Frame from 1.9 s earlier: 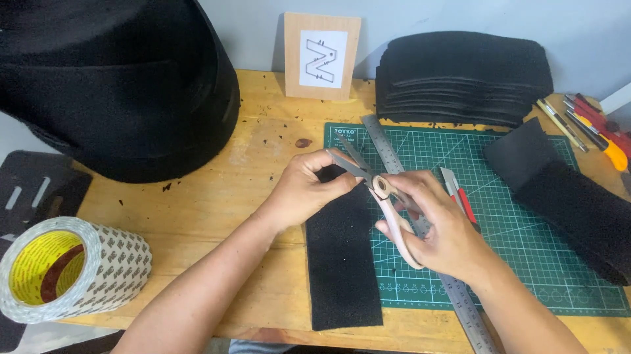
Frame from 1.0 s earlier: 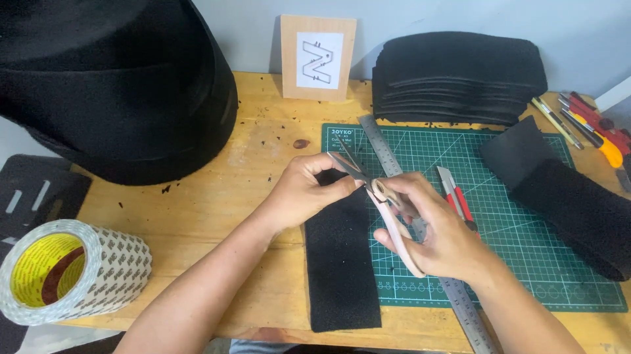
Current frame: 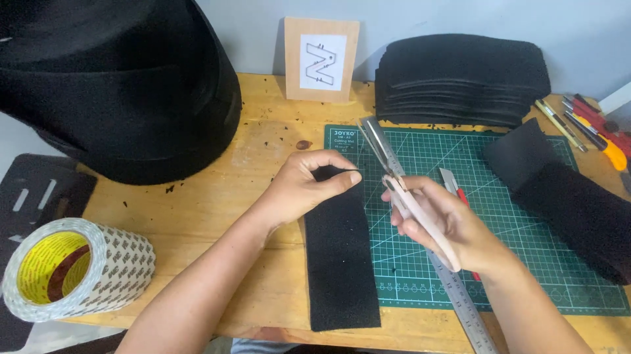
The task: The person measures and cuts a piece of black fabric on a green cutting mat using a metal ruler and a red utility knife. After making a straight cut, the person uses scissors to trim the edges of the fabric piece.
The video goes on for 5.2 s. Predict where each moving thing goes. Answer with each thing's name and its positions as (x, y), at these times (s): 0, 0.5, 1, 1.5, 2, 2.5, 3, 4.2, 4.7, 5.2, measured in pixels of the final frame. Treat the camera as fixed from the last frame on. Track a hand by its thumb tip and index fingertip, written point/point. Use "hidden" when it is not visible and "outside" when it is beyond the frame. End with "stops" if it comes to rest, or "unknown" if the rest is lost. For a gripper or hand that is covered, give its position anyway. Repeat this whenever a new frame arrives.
pale pink scissors: (402, 195) (391, 203) (391, 207) (392, 205) (391, 207) (397, 198) (409, 186) (416, 177) (398, 191) (402, 181)
rectangular black fabric piece: (340, 250) (330, 256) (326, 259) (325, 262) (322, 263) (327, 258) (335, 268) (335, 229) (321, 230) (320, 221)
left hand: (357, 178)/(361, 170) (361, 181)/(366, 175) (360, 187)/(366, 180) (361, 185)/(366, 178) (361, 189)/(365, 181) (356, 182)/(363, 174) (372, 195)/(380, 188) (350, 162)/(356, 161) (344, 157)/(355, 159) (352, 163)/(360, 162)
right hand: (404, 224)/(385, 189) (392, 237)/(377, 197) (393, 236)/(378, 195) (390, 237)/(376, 200) (388, 237)/(375, 198) (408, 219)/(379, 205) (394, 224)/(392, 195) (394, 209)/(403, 184) (381, 227)/(389, 198) (396, 216)/(393, 176)

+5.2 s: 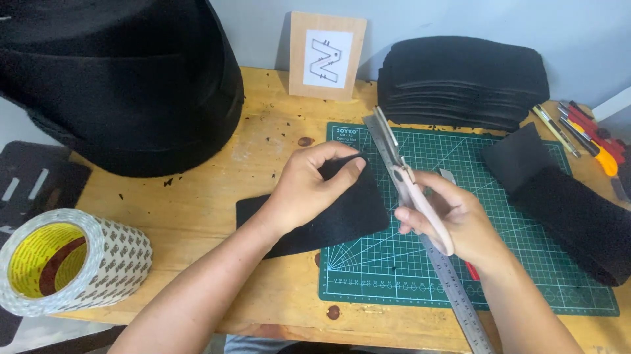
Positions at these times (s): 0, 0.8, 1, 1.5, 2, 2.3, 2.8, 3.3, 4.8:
pale pink scissors: (406, 180) (400, 201) (399, 202) (392, 200) (391, 201) (389, 201) (389, 203) (389, 205) (425, 169)
rectangular black fabric piece: (325, 218) (321, 223) (320, 224) (315, 224) (316, 225) (316, 225) (314, 226) (315, 228) (331, 230)
left hand: (359, 160)/(366, 160) (364, 177)/(373, 175) (365, 180)/(375, 179) (361, 186)/(374, 181) (359, 190)/(372, 184) (362, 187)/(372, 183) (363, 189)/(373, 186) (365, 190)/(374, 186) (367, 199)/(374, 170)
right hand: (399, 215)/(397, 175) (398, 238)/(385, 198) (398, 236)/(385, 195) (389, 233)/(390, 181) (384, 235)/(389, 182) (382, 235)/(387, 186) (382, 238)/(384, 193) (380, 238)/(383, 192) (401, 200)/(411, 174)

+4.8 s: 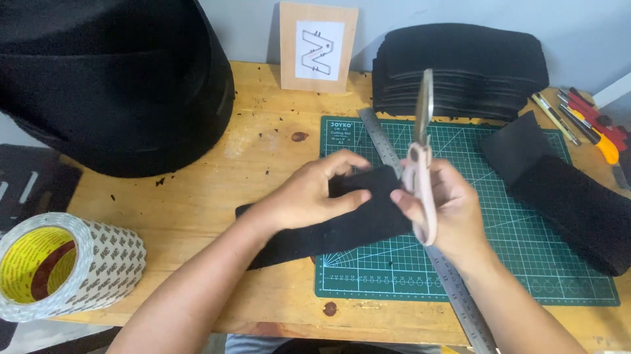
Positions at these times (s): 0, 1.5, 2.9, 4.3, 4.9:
pale pink scissors: (420, 162) (431, 156) (402, 172) (385, 188) (383, 189)
rectangular black fabric piece: (325, 226) (365, 237) (358, 244) stops
left hand: (361, 194)/(369, 165) (336, 190)/(350, 141) (358, 158)/(364, 151) (360, 169)/(364, 157) (359, 169)/(366, 159)
right hand: (397, 194)/(406, 168) (400, 193)/(409, 155) (386, 203)/(392, 169) (379, 212)/(389, 170) (375, 213)/(384, 171)

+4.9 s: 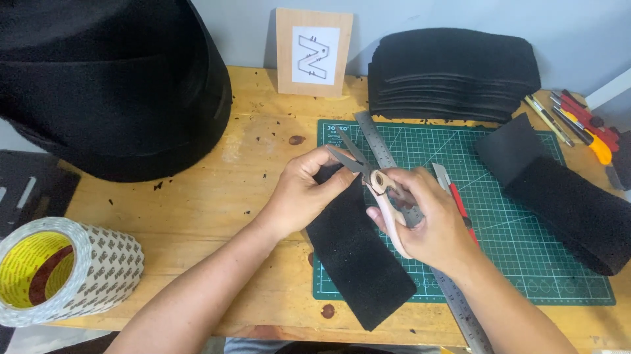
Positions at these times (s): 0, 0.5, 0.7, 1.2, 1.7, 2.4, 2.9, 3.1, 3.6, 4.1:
pale pink scissors: (380, 191) (380, 193) (380, 192) (380, 191) (395, 178) (418, 160) (405, 167) (405, 167) (389, 181) (387, 191)
rectangular black fabric piece: (354, 250) (353, 253) (353, 253) (350, 256) (355, 267) (344, 230) (320, 244) (317, 233) (313, 226) (306, 223)
left hand: (355, 171)/(362, 161) (357, 173)/(363, 162) (357, 173)/(363, 164) (357, 173)/(363, 167) (370, 183)/(377, 177) (352, 160)/(348, 143) (362, 180)/(371, 154) (356, 177)/(363, 170) (356, 172)/(363, 165) (349, 178)/(361, 165)
right hand: (372, 214)/(380, 173) (371, 219)/(380, 177) (374, 217)/(381, 178) (373, 217)/(377, 180) (374, 209)/(381, 179) (389, 192)/(400, 170) (383, 201)/(393, 170) (382, 200)/(390, 170) (378, 212)/(379, 180) (385, 217)/(387, 171)

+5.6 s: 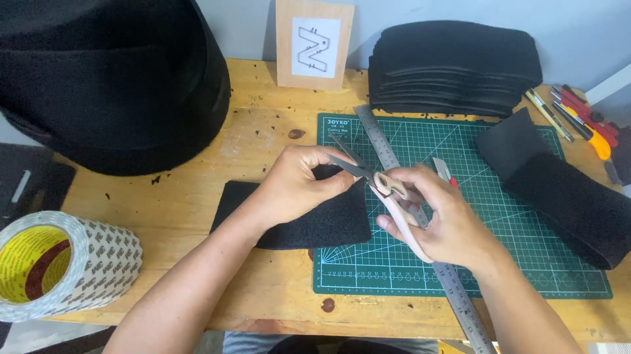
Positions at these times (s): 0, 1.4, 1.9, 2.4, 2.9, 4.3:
pale pink scissors: (385, 193) (404, 166) (385, 182) (382, 185) (381, 184) (384, 192)
left hand: (352, 176)/(366, 168) (348, 164)/(358, 157) (350, 163)/(357, 158) (350, 170)/(357, 156) (355, 166)/(360, 163) (354, 165)/(358, 162)
right hand: (383, 222)/(381, 181) (388, 198)/(392, 166) (377, 207)/(385, 164) (378, 207)/(387, 165) (377, 203)/(384, 170) (378, 223)/(372, 191)

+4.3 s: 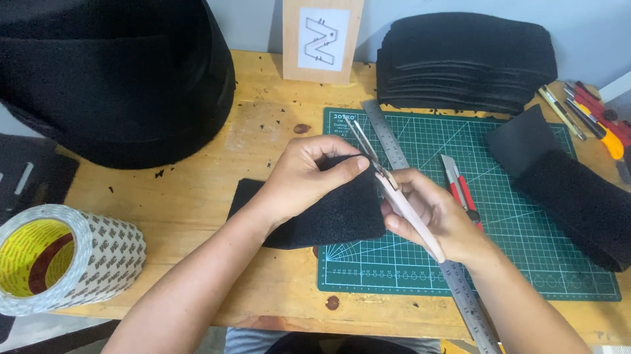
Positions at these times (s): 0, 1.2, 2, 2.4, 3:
pale pink scissors: (392, 190) (400, 166) (493, 120) (528, 111) (471, 126)
rectangular black fabric piece: (317, 215) (321, 212) (360, 181) (383, 138) (353, 144)
left hand: (362, 162)/(367, 159) (365, 157)/(371, 151) (339, 190)/(337, 158) (303, 125)/(296, 91) (289, 99)/(290, 82)
right hand: (385, 222)/(379, 189) (391, 198)/(391, 174) (445, 150)/(468, 130) (471, 136)/(504, 119) (432, 165)/(449, 133)

